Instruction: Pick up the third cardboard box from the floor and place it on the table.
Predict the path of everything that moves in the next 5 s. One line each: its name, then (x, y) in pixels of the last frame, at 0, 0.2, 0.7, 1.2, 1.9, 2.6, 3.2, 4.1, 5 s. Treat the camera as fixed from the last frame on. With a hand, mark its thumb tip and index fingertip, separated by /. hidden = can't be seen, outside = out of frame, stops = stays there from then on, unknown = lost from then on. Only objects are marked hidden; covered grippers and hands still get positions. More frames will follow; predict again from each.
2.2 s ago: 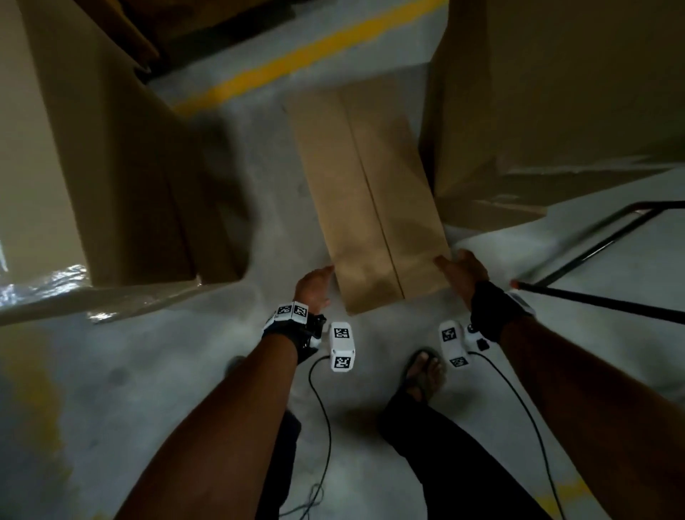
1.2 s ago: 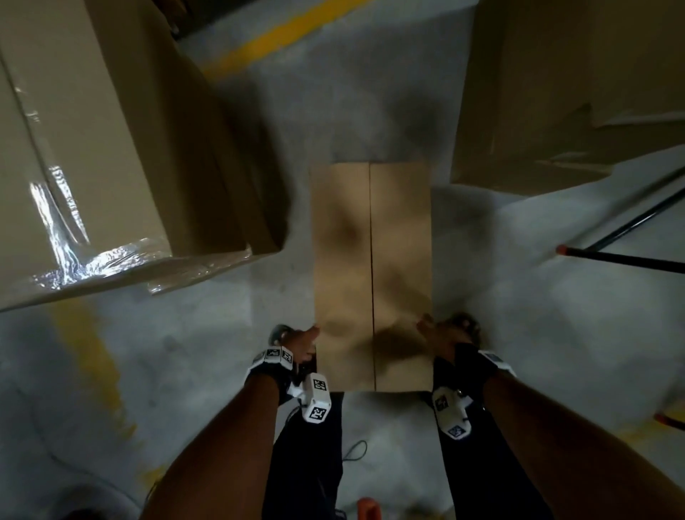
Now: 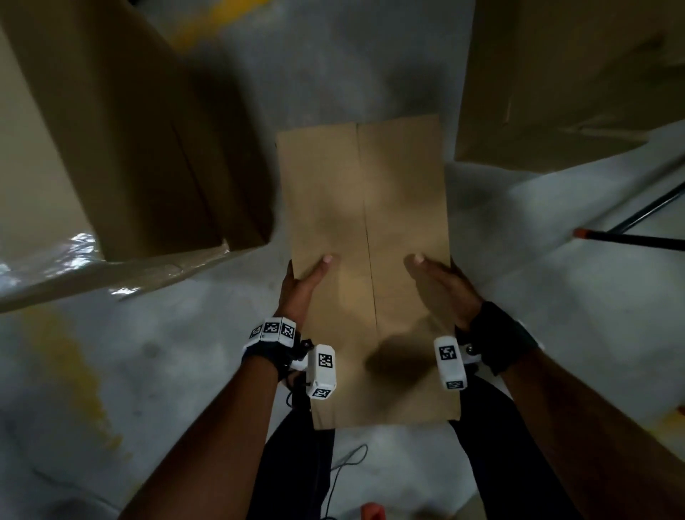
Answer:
left hand: (330, 254)/(309, 252) (315, 232)/(293, 222) unknown
right hand: (414, 258)/(405, 258) (438, 237)/(419, 233) unknown

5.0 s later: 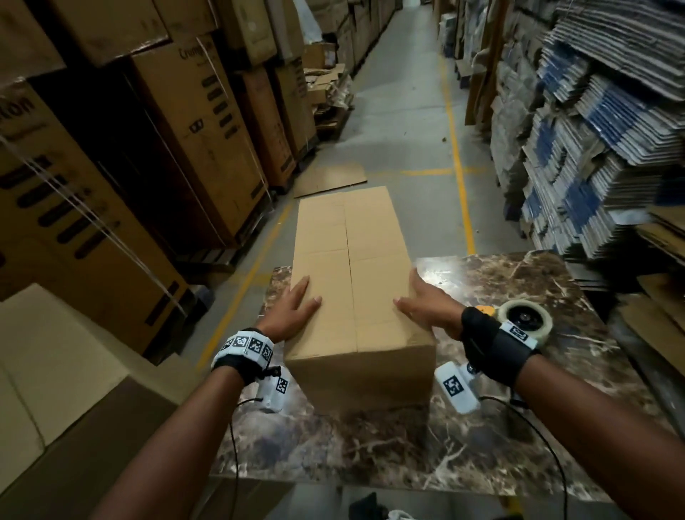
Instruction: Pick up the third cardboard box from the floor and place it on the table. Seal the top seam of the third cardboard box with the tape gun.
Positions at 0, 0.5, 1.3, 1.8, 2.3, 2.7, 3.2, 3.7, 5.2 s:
long brown cardboard box: (354, 300) (364, 318) (378, 338) (382, 331) (378, 331) (381, 337) (436, 347) (402, 333) (370, 291)
orange and black tape gun: (514, 322) (514, 322) (520, 334) (518, 338) (553, 370) (623, 311) (639, 305) (563, 232) (370, 183)
left hand: (326, 294)/(308, 276) (319, 332)/(301, 315) (335, 359)/(306, 346) (333, 360)/(305, 347) (332, 359)/(306, 349) (342, 356)/(316, 351) (445, 370)/(411, 364) (346, 302)/(340, 306) (319, 213)/(330, 206)
right hand: (390, 299)/(406, 266) (423, 355)/(418, 321) (528, 348)/(530, 357) (511, 341)/(498, 366) (560, 386)/(529, 401) (638, 340)/(587, 359) (664, 334)/(603, 362) (581, 269)/(526, 292) (386, 190)/(368, 228)

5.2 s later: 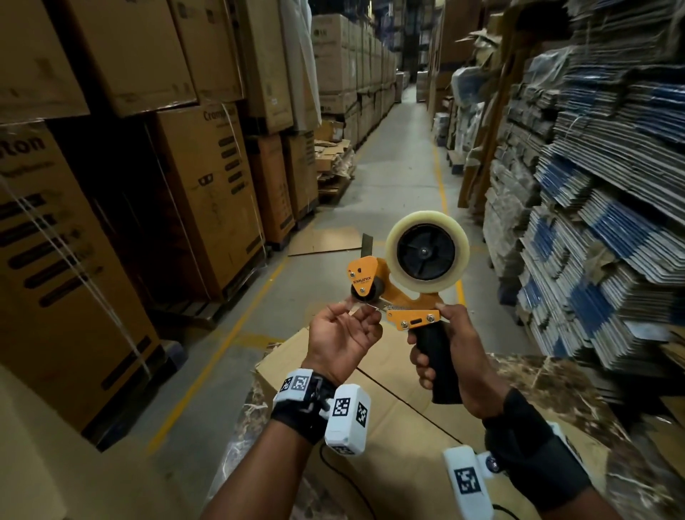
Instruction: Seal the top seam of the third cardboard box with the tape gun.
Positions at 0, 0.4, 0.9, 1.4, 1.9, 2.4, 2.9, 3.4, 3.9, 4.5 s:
orange and black tape gun: (413, 287) (405, 293) (397, 308) (373, 320) (361, 330) (359, 334) (352, 340) (355, 337) (352, 340) (395, 361)
left hand: (346, 308)/(362, 305) (348, 302)/(360, 305) (336, 310)/(339, 298) (308, 307)/(298, 292) (305, 318)/(296, 304) (310, 321)/(302, 311) (309, 327)/(296, 320) (314, 328)/(310, 331) (313, 326)/(309, 329) (318, 324)/(310, 331)
right hand: (436, 302)/(411, 342) (435, 305)/(409, 345) (424, 322)/(404, 358) (396, 326)/(390, 364) (384, 336)/(383, 373) (381, 337)/(383, 376) (374, 342)/(379, 380) (380, 340)/(379, 382) (378, 340)/(377, 383) (425, 368)/(430, 415)

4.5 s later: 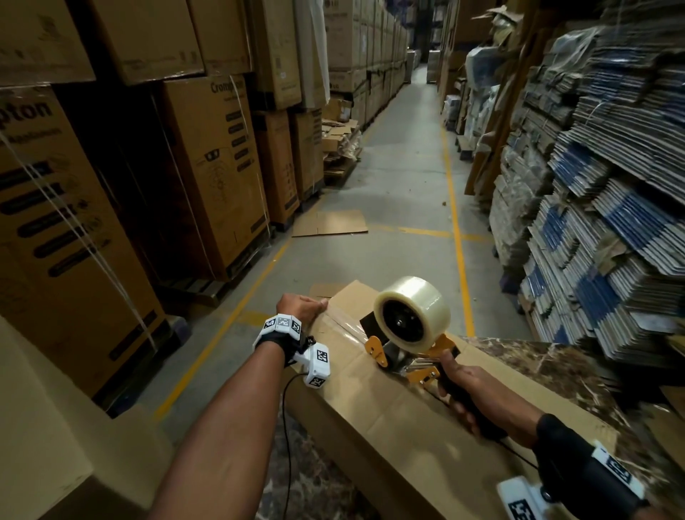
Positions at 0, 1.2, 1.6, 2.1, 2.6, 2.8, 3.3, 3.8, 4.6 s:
long brown cardboard box: (423, 416) (433, 439) (449, 461) (473, 484) (487, 498) (495, 505) (501, 509) outside outside
orange and black tape gun: (411, 340) (412, 354) (446, 376) (505, 418) (527, 436) (564, 455) (625, 500) outside outside
left hand: (330, 303)/(322, 309) (349, 345)/(354, 321) (346, 345)/(354, 321) (390, 376)/(390, 342) (406, 388)/(406, 357) (405, 386)/(408, 358) (457, 426)/(445, 380) (461, 434)/(457, 391) outside/(546, 445)
right hand: (442, 347)/(443, 392) (436, 353)/(437, 396) (469, 374)/(477, 424) (536, 417)/(519, 461) (537, 418)/(543, 474) (580, 443)/(590, 501) (638, 489)/outside (658, 501)/outside outside

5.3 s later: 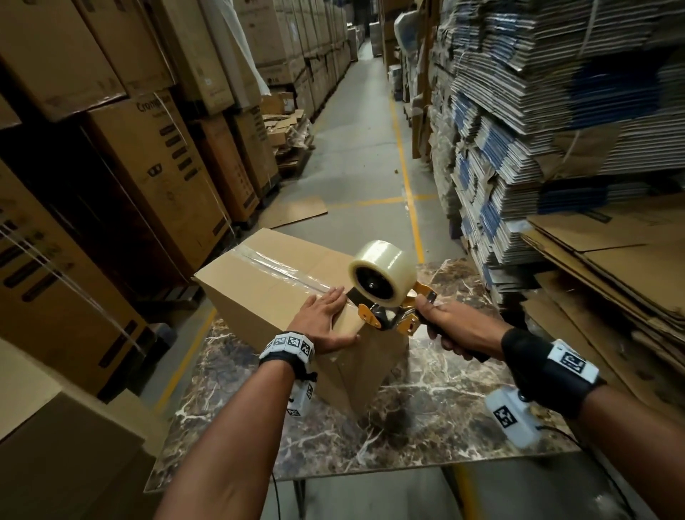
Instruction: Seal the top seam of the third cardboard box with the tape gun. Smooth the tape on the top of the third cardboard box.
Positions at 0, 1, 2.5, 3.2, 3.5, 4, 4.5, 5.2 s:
long brown cardboard box: (302, 309) (309, 288) (312, 280) (297, 308) (296, 314) (289, 312) stops
orange and black tape gun: (387, 296) (406, 303) (465, 333) stops
left hand: (358, 337)/(348, 289) (367, 309)/(352, 271) (362, 304)/(347, 264) (315, 363)/(324, 309) (309, 372)/(313, 327) (255, 366)/(270, 335) (261, 363)/(272, 336) (274, 347)/(275, 341)
right hand: (416, 294)/(435, 337) (429, 300)/(425, 342) (495, 346)/(491, 361) (352, 303)/(349, 299) (348, 314)/(345, 308) (318, 338)/(319, 325) (302, 339)/(317, 330) (302, 363)/(318, 329)

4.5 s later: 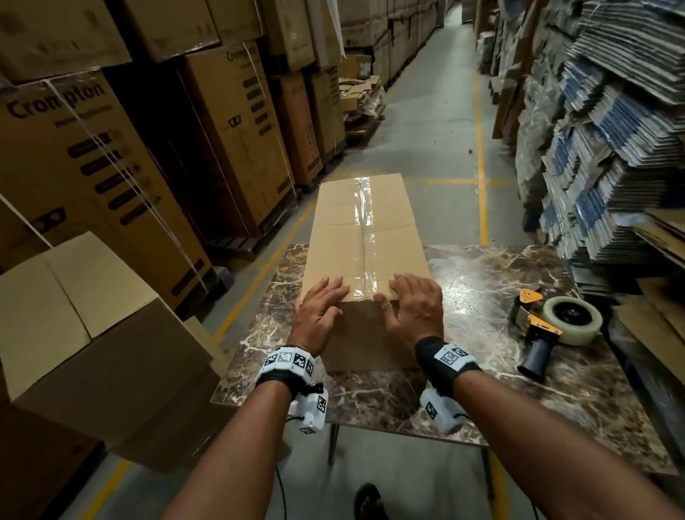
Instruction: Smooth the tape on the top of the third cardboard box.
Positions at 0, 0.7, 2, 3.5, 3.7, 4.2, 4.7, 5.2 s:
long brown cardboard box: (364, 266) (366, 264) (364, 257) (346, 248) stops
left hand: (337, 306)/(348, 283) (352, 293)/(350, 289) (351, 315)/(341, 285) (272, 292)/(271, 259) (257, 270)/(259, 260) (270, 254)/(263, 239) (268, 249)/(260, 234) (327, 238)/(328, 225)
right hand: (381, 292)/(393, 287) (372, 316)/(393, 286) (396, 308)/(415, 276) (322, 277)/(318, 264) (302, 275)/(303, 270) (289, 243)/(297, 231) (339, 226)/(344, 220) (352, 226)/(358, 217)

